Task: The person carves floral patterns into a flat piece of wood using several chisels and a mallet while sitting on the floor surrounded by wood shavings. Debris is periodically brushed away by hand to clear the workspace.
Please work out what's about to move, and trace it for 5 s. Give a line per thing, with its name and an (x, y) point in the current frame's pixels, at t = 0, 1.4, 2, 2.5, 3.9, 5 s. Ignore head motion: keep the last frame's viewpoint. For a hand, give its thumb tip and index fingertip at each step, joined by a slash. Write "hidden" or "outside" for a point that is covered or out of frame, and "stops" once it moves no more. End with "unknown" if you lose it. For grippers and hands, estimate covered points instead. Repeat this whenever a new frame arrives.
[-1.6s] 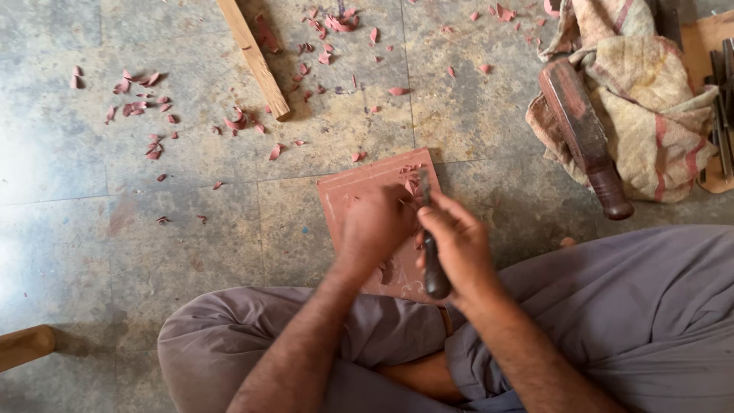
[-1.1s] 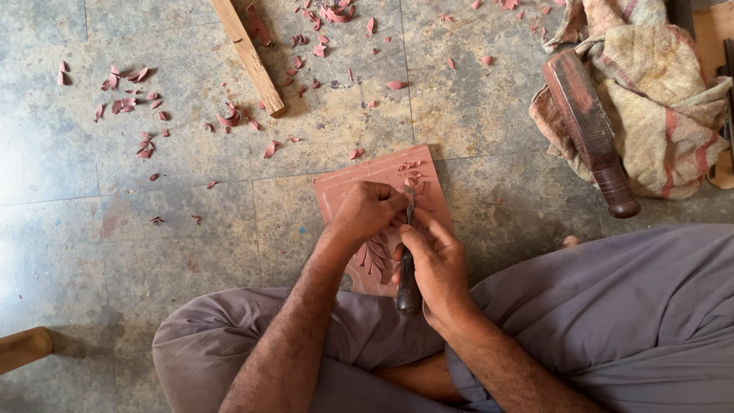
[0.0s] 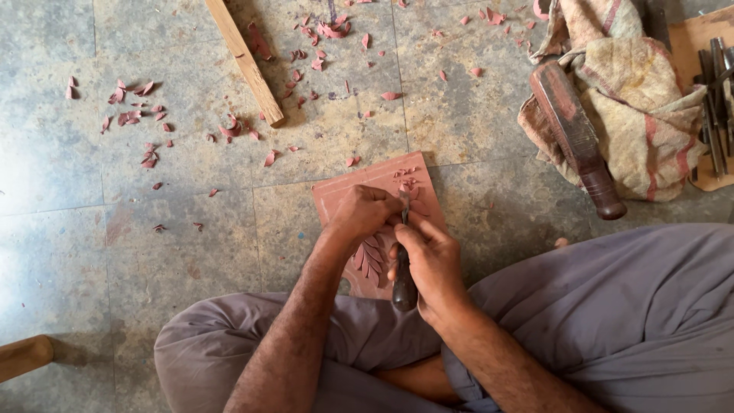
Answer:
black-handled flat chisel: (404, 250) (403, 240) (399, 236) (400, 243) (428, 220) (502, 204)
left hand: (401, 201)/(400, 213) (396, 195)/(396, 207) (394, 192)/(394, 208) (396, 198)/(396, 208) (391, 184)/(389, 191) (410, 208)/(404, 183)
right hand: (398, 229)/(393, 213) (397, 220)/(391, 206) (393, 214)/(386, 204) (395, 222)/(389, 207) (420, 197)/(422, 177) (489, 183)/(482, 161)

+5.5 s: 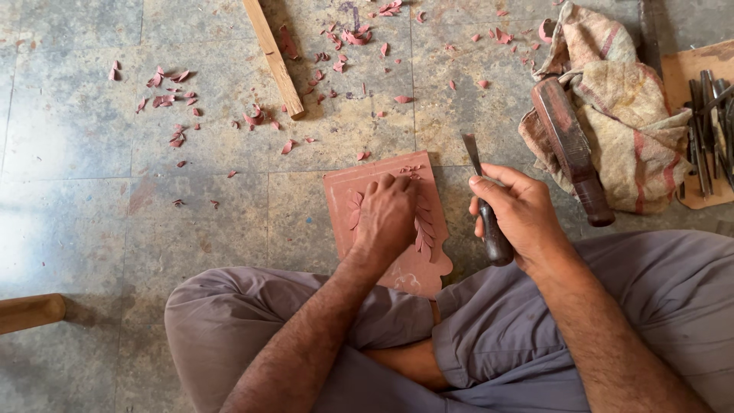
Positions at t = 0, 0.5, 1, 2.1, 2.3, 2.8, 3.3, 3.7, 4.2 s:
black-handled flat chisel: (485, 203) (482, 200) (476, 201) (456, 216) (454, 214) (465, 202) (473, 190) (475, 188) (470, 193)
left hand: (402, 213)/(410, 186) (409, 213)/(410, 194) (414, 213)/(412, 196) (351, 247)/(332, 230) (355, 243)/(339, 229) (403, 228)/(404, 219) (386, 189)/(395, 163) (409, 211)/(414, 195) (339, 207)/(346, 207)
right hand: (475, 182)/(473, 166) (470, 181)/(470, 166) (465, 184)/(464, 169) (447, 209)/(448, 202) (444, 209)/(449, 202) (454, 196)/(459, 196) (462, 188)/(464, 183) (464, 188)/(465, 183) (458, 194)/(459, 187)

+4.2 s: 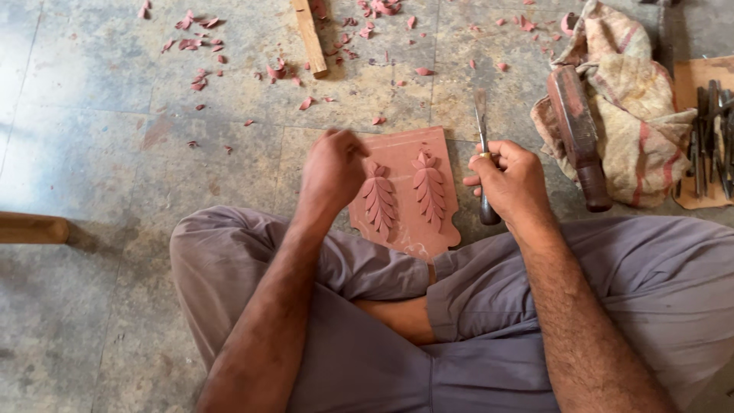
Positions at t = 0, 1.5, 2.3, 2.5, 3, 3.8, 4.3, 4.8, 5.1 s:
black-handled flat chisel: (485, 158) (475, 175) (392, 205) (393, 207) (413, 200) (408, 196) (403, 194) stops
left hand: (354, 156)/(361, 157) (376, 211)/(371, 187) (370, 163)/(367, 178) (356, 158)/(361, 179) (394, 179)/(401, 196) (394, 177)/(402, 192) (388, 172)/(398, 186) (388, 176)/(396, 192) (388, 177)/(396, 193)
right hand: (474, 157)/(474, 152) (467, 170)/(471, 174) (387, 212)/(387, 213) (389, 217)/(385, 211) (418, 217)/(412, 191) (406, 200)/(406, 182) (399, 197)/(397, 179) stops

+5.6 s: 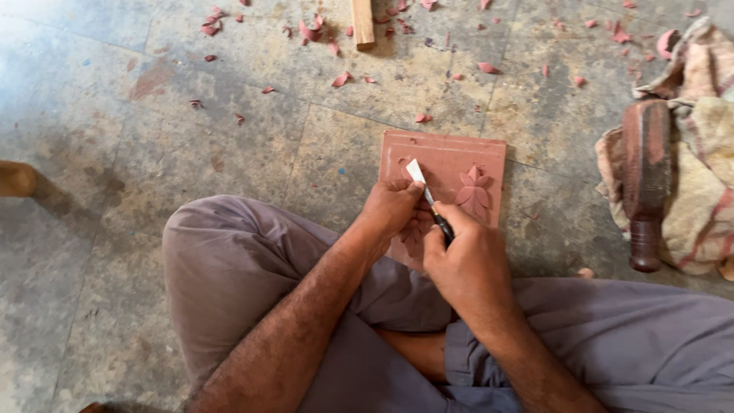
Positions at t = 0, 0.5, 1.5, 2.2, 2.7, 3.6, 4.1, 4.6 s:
black-handled flat chisel: (435, 210) (452, 223) (451, 223) (444, 222) (443, 218) (574, 185) (508, 218) (461, 227)
left hand: (422, 184)/(429, 202) (431, 187)/(442, 203) (432, 189)/(443, 206) (427, 185)/(437, 203) (426, 186)/(435, 205) (422, 149)/(429, 122) (425, 229)/(427, 229) (446, 192)/(452, 211)
right hand: (433, 223)/(437, 201) (456, 243)/(457, 217) (456, 244)/(455, 218) (446, 241)/(449, 216) (447, 237)/(446, 215) (566, 197)/(577, 172) (515, 237)/(512, 211) (466, 247)/(465, 222)

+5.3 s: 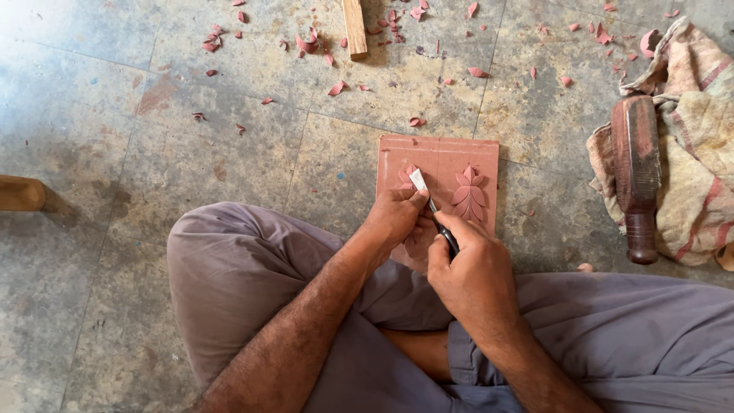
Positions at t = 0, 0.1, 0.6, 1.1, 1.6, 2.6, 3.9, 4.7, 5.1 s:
black-handled flat chisel: (437, 216) (436, 214) (440, 209) (439, 212) (441, 213) (436, 213) (437, 202) stops
left hand: (425, 191)/(433, 211) (424, 190)/(433, 209) (426, 180)/(439, 196) (426, 184)/(436, 207) (428, 185)/(437, 207) (425, 189)/(432, 211) (425, 178)/(436, 197) (427, 179)/(435, 201) (429, 181)/(436, 204)
right hand: (441, 234)/(440, 212) (439, 232)/(439, 211) (441, 227)/(441, 206) (445, 232)/(442, 209) (444, 230)/(442, 208) (439, 231)/(438, 210) (439, 216)/(438, 196) stops

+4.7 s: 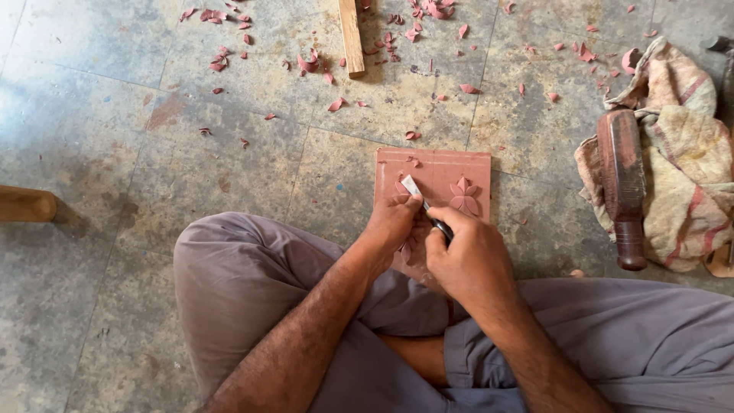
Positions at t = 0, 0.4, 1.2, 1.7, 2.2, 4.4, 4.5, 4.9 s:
black-handled flat chisel: (432, 213) (433, 211) (428, 211) (431, 211) (452, 204) (435, 130) stops
left hand: (418, 193)/(427, 213) (420, 194)/(428, 216) (415, 190)/(427, 210) (417, 191)/(428, 210) (393, 187)/(401, 187) (401, 167)/(409, 166) (404, 168)/(413, 165) (408, 163)/(414, 161)
right hand: (434, 229)/(432, 209) (437, 226)/(434, 206) (434, 225)/(432, 208) (435, 225)/(435, 207) (460, 221)/(452, 206) unknown

